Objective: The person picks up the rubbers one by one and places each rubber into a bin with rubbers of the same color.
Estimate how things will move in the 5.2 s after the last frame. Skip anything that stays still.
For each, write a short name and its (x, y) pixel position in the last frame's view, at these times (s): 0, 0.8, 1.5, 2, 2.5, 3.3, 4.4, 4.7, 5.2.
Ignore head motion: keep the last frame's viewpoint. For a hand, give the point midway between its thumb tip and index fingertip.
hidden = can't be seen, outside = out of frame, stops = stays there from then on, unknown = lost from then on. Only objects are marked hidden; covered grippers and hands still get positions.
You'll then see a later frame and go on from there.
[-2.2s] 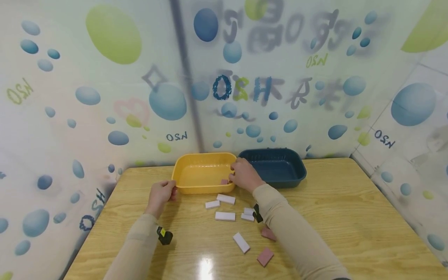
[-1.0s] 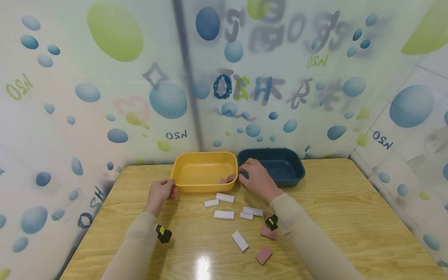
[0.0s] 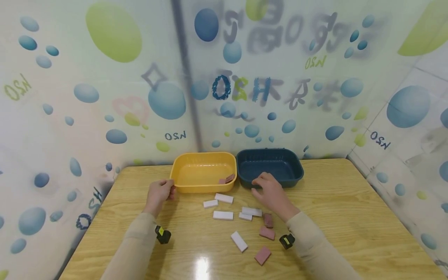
pink eraser: hidden (267, 197) (267, 197) (267, 197) (267, 198) (267, 197) (260, 196) (257, 194) (251, 191)
right hand: (249, 187) (258, 195) (263, 199) (266, 202) (268, 203) (268, 204) (260, 202) (258, 202) (253, 198)

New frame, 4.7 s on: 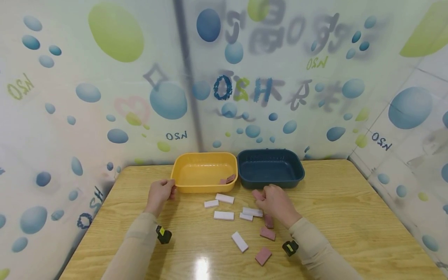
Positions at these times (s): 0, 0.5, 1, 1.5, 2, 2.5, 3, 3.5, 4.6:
pink eraser: (258, 194) (252, 191) (247, 186) (243, 179) (237, 173) (232, 170) (230, 171) (229, 174) (226, 172)
right hand: (259, 202) (254, 199) (250, 192) (245, 184) (237, 179) (233, 176) (232, 176) (229, 175) (238, 173)

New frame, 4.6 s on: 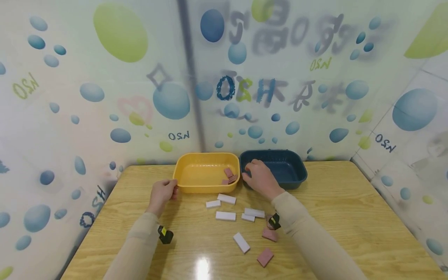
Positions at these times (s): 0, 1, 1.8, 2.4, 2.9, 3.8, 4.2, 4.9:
pink eraser: (269, 220) (269, 220) (269, 220) (269, 220) (271, 221) (270, 220) (270, 220) (269, 211)
right hand: (240, 174) (256, 187) (265, 204) (269, 218) (272, 224) (272, 227) (272, 227) (267, 216)

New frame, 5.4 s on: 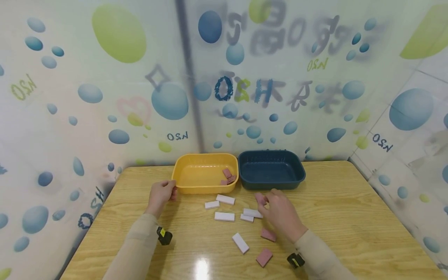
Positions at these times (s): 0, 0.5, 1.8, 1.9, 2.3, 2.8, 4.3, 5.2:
pink eraser: (260, 199) (252, 189) (236, 174) (235, 174) (230, 173) stops
right hand: (260, 205) (251, 194) (236, 179) (235, 179) (229, 179) (226, 176) (247, 178) (258, 189)

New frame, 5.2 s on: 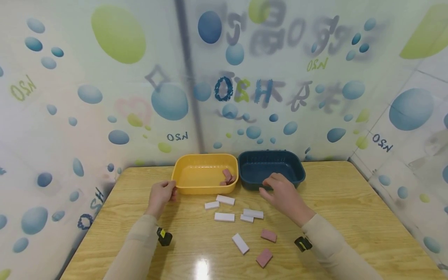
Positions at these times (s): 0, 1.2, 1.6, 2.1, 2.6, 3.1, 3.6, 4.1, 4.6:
pink eraser: (269, 235) (269, 235) (269, 235) (268, 235) (268, 235) (269, 236) (268, 232) (262, 219) (255, 204)
right hand: (258, 189) (269, 220) (268, 230) (269, 239) (272, 240) (272, 239) (270, 235) (264, 224) (256, 208)

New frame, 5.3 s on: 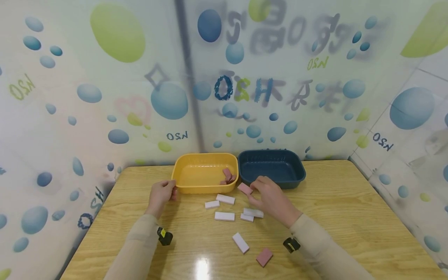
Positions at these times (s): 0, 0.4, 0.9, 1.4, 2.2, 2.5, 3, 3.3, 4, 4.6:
pink eraser: (245, 189) (243, 183) (241, 178) (239, 173) (234, 170) (232, 171) stops
right hand: (247, 194) (244, 188) (241, 183) (239, 177) (234, 175) (233, 175) (232, 174) (237, 173) (248, 185) (258, 201)

